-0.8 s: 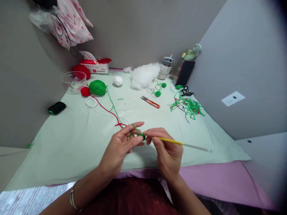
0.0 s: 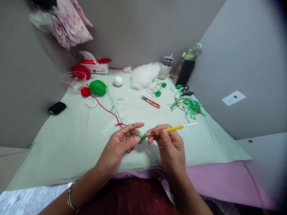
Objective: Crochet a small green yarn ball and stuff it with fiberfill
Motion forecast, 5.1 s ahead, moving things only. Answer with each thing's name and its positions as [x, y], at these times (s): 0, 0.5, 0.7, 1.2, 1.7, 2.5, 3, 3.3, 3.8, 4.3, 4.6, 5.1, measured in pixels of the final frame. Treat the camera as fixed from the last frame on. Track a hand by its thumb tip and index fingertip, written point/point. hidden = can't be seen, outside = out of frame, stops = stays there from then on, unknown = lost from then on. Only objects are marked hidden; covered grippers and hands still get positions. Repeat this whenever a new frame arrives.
yellow-handled crochet hook: [171, 130] [175, 143] [169, 135] [175, 132] [175, 136] [178, 141] [168, 139] [160, 154] [170, 129] [178, 145] [169, 153] [172, 138]
small green crochet piece: [142, 139] [139, 134] [143, 136] [141, 134] [140, 137] [139, 133] [144, 139] [139, 135] [143, 135] [139, 136] [141, 137] [144, 138]
left hand: [142, 135]/[143, 125] [142, 132]/[142, 123] [146, 135]/[144, 121] [144, 132]/[143, 122] [143, 136]/[142, 123] [141, 132]/[143, 123] [147, 139]/[146, 125] [146, 133]/[146, 123] [144, 134]/[145, 126] [141, 135]/[140, 121] [144, 137]/[139, 120] [147, 135]/[145, 123]
right hand: [161, 129]/[153, 132] [154, 136]/[147, 134] [153, 131]/[146, 132] [159, 129]/[152, 130] [158, 134]/[150, 134] [159, 136]/[151, 134] [151, 133]/[145, 134] [147, 139]/[141, 134] [158, 128]/[151, 129] [159, 139]/[149, 135] [149, 141]/[142, 136] [152, 134]/[144, 133]

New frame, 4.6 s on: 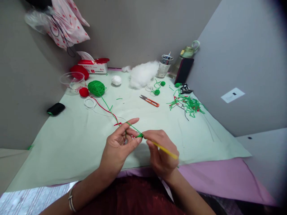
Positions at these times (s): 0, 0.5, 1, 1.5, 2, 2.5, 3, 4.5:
yellow-handled crochet hook: [167, 151] [170, 137] [167, 136] [173, 135] [169, 135] [175, 133] [172, 132] [173, 134]
left hand: [143, 136]/[138, 119] [145, 134]/[143, 122] [144, 134]/[143, 123] [141, 135]/[141, 124] stops
right hand: [148, 140]/[141, 136] [150, 133]/[143, 132] [152, 132]/[146, 133] [159, 133]/[150, 132] [154, 132]/[147, 133] [159, 130]/[152, 129] [158, 131]/[149, 131] [159, 132]/[150, 131]

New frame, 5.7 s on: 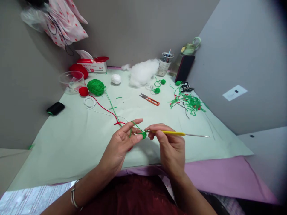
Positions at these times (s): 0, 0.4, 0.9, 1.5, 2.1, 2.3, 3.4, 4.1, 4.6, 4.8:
yellow-handled crochet hook: [172, 133] [169, 132] [177, 146] [172, 138] [174, 130] [173, 128] [172, 135] [172, 130] [158, 158] [180, 138]
left hand: [146, 133]/[143, 120] [147, 136]/[139, 117] [143, 134]/[137, 117] [149, 137]/[145, 122] [148, 136]/[147, 124] [146, 135]/[145, 124] [145, 134]/[144, 122] [145, 133]/[144, 122] [145, 135]/[140, 120] [142, 131]/[143, 122]
right hand: [155, 130]/[148, 130] [152, 130]/[148, 131] [154, 139]/[146, 136] [152, 134]/[146, 132] [158, 128]/[151, 129] [162, 127]/[154, 130] [156, 130]/[149, 132] [155, 128]/[149, 128] [146, 143]/[138, 137] [159, 133]/[150, 131]

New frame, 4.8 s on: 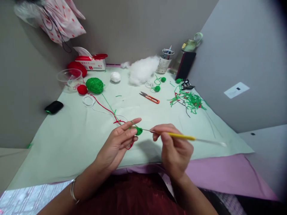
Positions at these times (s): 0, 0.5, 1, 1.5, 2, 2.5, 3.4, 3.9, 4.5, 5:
yellow-handled crochet hook: [180, 136] [169, 145] [171, 125] [161, 149] [177, 135] [174, 130] [174, 130] [179, 136] [175, 135] [172, 145]
right hand: [159, 131]/[150, 129] [151, 135]/[145, 131] [161, 125]/[151, 128] [145, 137]/[139, 131] [159, 131]/[148, 130] [160, 128]/[151, 129] [158, 129]/[150, 129] [156, 131]/[150, 129] [157, 133]/[148, 131] [153, 138]/[144, 134]

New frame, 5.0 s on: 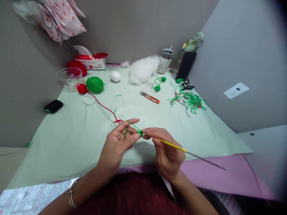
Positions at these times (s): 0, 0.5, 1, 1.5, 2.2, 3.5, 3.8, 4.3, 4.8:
yellow-handled crochet hook: [172, 145] [178, 142] [159, 150] [171, 125] [162, 158] [171, 125] [173, 149] [153, 158] [173, 133]
left hand: [142, 132]/[139, 120] [141, 130]/[143, 121] [144, 129]/[145, 120] [143, 131]/[143, 123] [145, 134]/[140, 119] [142, 133]/[142, 123] [141, 132]/[140, 122] [145, 133]/[142, 119] [145, 131]/[144, 119]
right hand: [154, 138]/[144, 134] [158, 136]/[148, 132] [147, 137]/[140, 130] [161, 125]/[152, 127] [145, 141]/[137, 137] [161, 125]/[153, 128] [154, 141]/[145, 137] [144, 139]/[136, 132] [155, 130]/[147, 132]

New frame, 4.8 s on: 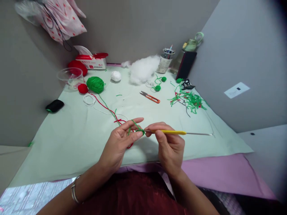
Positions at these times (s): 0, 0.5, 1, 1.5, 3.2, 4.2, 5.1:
yellow-handled crochet hook: [173, 133] [167, 131] [140, 127] hidden [109, 182] [118, 182] [151, 136]
small green crochet piece: [142, 133] [136, 136] [109, 138] hidden [88, 175] [97, 173] [123, 137]
large green yarn ball: [95, 85] [95, 85] [95, 85] [95, 85] hidden [93, 87] [85, 60]
left hand: [145, 130]/[144, 119] [142, 137]/[139, 121] [109, 134]/[115, 129] unknown
right hand: [155, 130]/[147, 131] [151, 129]/[144, 130] [128, 125]/[121, 127] [95, 153]/[86, 149] unknown

